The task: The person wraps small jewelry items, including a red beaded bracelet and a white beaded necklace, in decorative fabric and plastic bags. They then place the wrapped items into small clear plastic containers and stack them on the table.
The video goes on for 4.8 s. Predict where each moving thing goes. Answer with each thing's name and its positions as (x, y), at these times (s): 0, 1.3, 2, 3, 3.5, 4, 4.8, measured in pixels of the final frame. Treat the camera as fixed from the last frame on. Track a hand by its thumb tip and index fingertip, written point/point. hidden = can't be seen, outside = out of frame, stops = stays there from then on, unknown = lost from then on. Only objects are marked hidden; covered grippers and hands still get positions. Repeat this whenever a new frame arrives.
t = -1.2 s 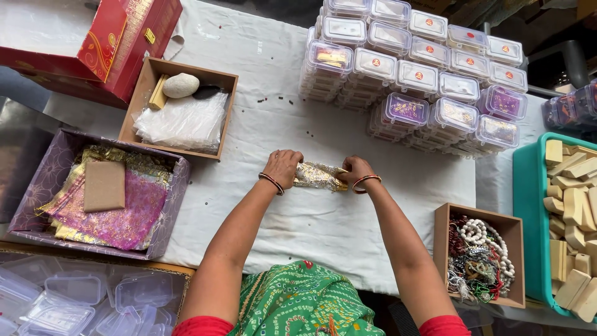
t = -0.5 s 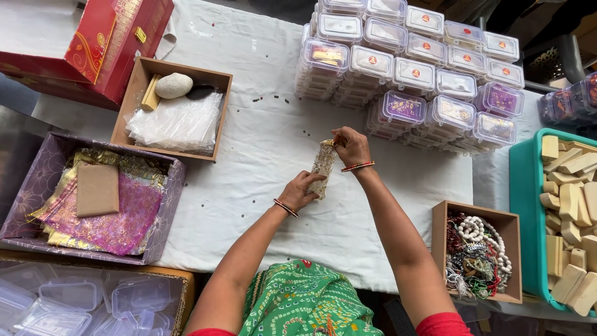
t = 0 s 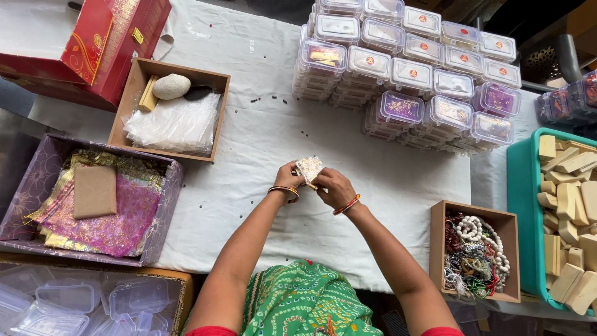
gold and white fabric pouch: (309, 169) (316, 179) (313, 188) (314, 172) (316, 168) (321, 176) (316, 173)
left hand: (311, 177)/(307, 166) (309, 187)/(310, 171) (305, 185)/(308, 177) (310, 173)/(301, 157) (308, 187)/(311, 183) (72, 283)/outside (148, 239)/(84, 194)
right hand: (317, 185)/(315, 180) (316, 169)/(315, 161) (316, 180)/(316, 176) (317, 176)/(320, 163) (322, 164)/(320, 165) (327, 169)/(326, 168) (324, 168)/(324, 166)

